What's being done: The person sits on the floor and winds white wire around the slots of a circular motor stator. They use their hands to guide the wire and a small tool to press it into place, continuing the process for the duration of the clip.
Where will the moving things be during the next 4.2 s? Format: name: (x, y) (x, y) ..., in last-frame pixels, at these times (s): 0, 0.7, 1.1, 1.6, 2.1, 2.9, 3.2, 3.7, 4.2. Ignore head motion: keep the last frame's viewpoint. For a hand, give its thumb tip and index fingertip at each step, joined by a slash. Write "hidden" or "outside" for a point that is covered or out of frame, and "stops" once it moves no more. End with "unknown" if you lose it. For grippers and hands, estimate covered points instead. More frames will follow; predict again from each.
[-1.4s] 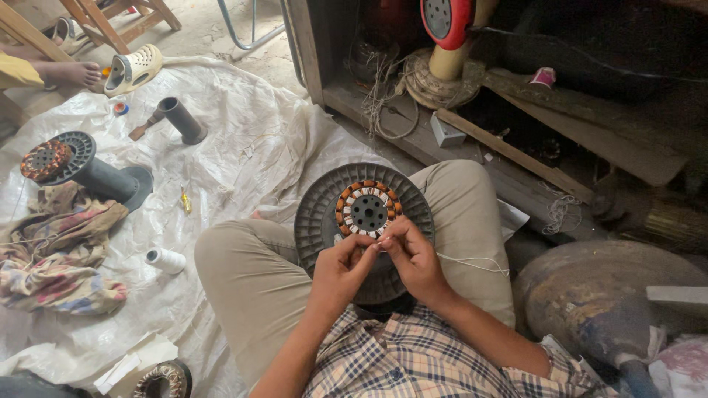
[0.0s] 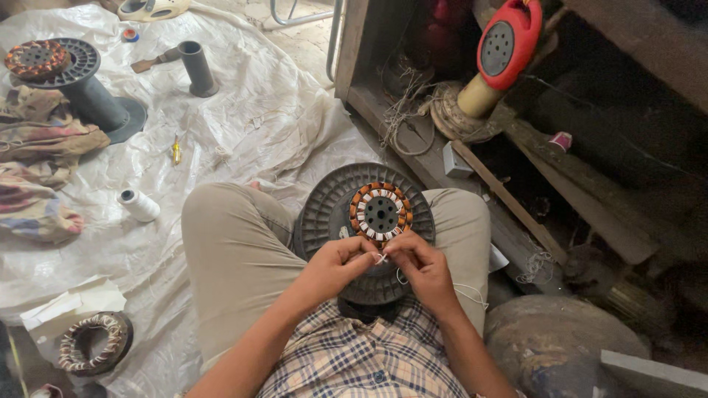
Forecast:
white binding wire: (383, 258) (381, 254) (382, 256) (380, 259) (381, 253) (388, 257) (386, 255) (367, 268) (382, 257)
left hand: (375, 258)/(375, 263) (374, 251)/(376, 257) (372, 254)/(375, 261) (367, 257)/(371, 264) (376, 254)/(372, 249) (374, 260)/(379, 244) (371, 253)/(371, 247) (352, 240)/(353, 238) (366, 256)/(364, 249)
right hand: (390, 253)/(386, 251) (388, 255)/(388, 253) (391, 257)/(394, 251) (385, 261)/(383, 253) (383, 260)/(383, 255) (382, 261)/(390, 252) (386, 261)/(390, 254) (374, 280)/(378, 277) (390, 262)/(393, 259)

